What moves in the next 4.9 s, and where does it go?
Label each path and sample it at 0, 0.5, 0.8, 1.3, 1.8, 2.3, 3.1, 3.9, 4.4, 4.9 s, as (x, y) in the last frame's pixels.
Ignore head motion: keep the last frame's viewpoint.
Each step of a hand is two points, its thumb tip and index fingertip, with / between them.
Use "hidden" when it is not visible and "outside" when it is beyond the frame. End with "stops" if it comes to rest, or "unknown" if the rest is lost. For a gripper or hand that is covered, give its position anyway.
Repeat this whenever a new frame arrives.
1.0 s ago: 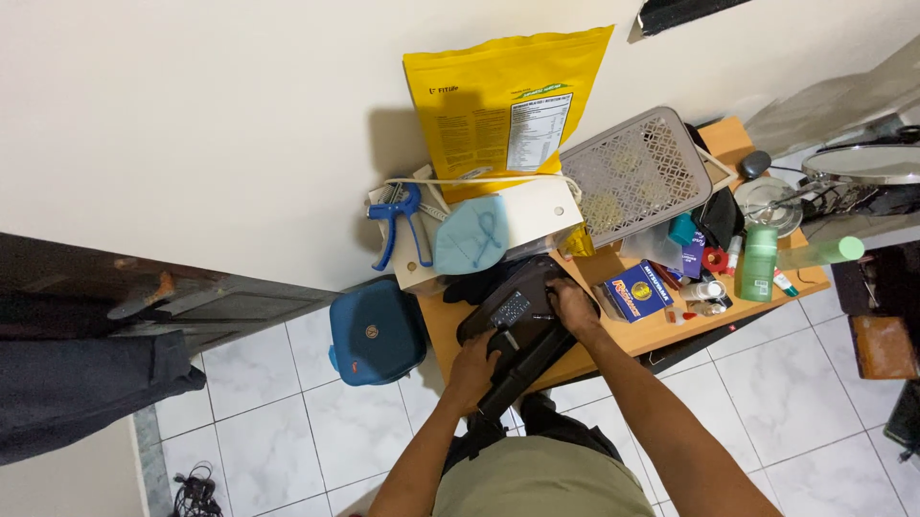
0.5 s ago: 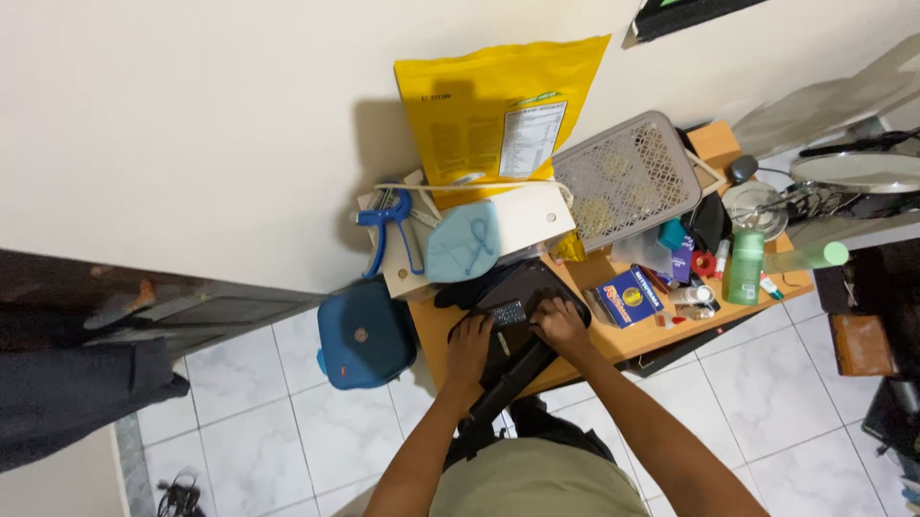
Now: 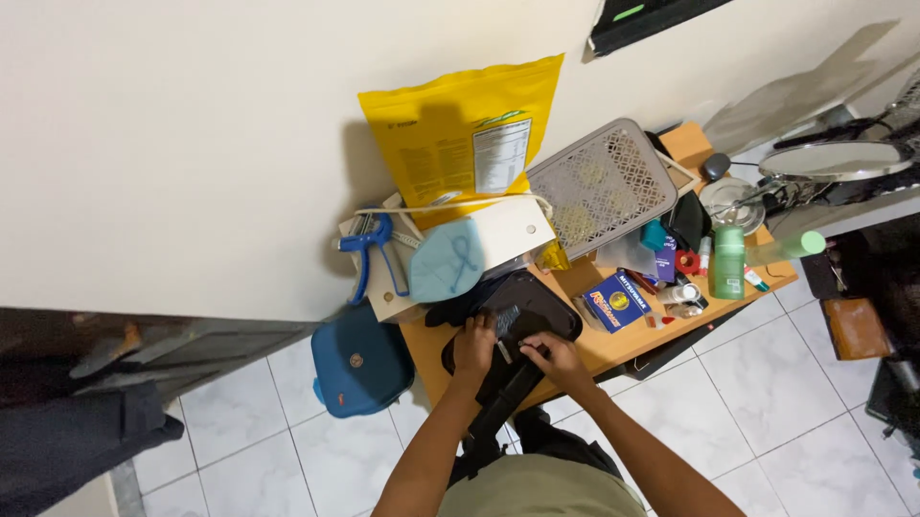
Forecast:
black remote control: (500, 323) (497, 334) (480, 356) (486, 361) (494, 361) (492, 362) (483, 376) (491, 350) (497, 350) (500, 353)
small battery: (532, 346) (535, 340) (534, 355) (513, 373) (494, 378) hidden hidden hidden hidden hidden
black battery cover: hidden hidden hidden hidden hidden hidden (537, 326) (522, 349) (501, 372) hidden
left hand: (491, 338)/(488, 318) (494, 344)/(488, 327) (474, 340)/(495, 334) (471, 350)/(501, 356) (479, 351)/(502, 359) (478, 348)/(500, 357) (469, 350)/(493, 358) (474, 335)/(505, 346) stops
right hand: (524, 351)/(527, 342) (535, 344)/(530, 333) (536, 360)/(529, 350) (524, 371)/(521, 362) (501, 386)/(496, 370) (494, 396)/(488, 369) (530, 330)/(532, 317) (539, 347)/(530, 336) (502, 385)/(495, 362) (508, 378)/(499, 358)

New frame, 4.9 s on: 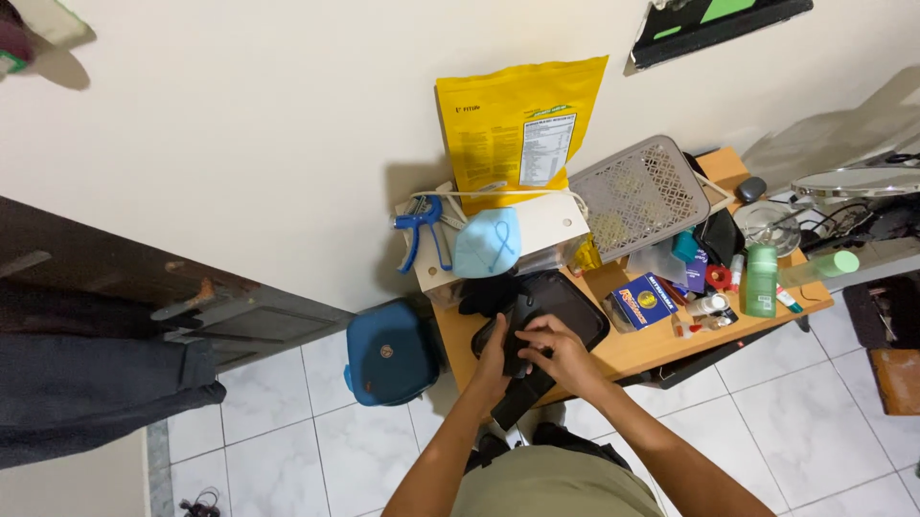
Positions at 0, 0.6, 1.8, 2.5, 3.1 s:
black remote control: (517, 333) (522, 330) (543, 326) (519, 322) (526, 312)
left hand: (500, 317)/(529, 328) (502, 313)/(529, 322) (541, 352)/(533, 322) (492, 326)/(489, 316) (504, 323)/(498, 313)
right hand: (523, 355)/(516, 336) (527, 357)/(522, 332) (556, 329)/(552, 331) (547, 317)/(547, 313) (550, 323)/(552, 306)

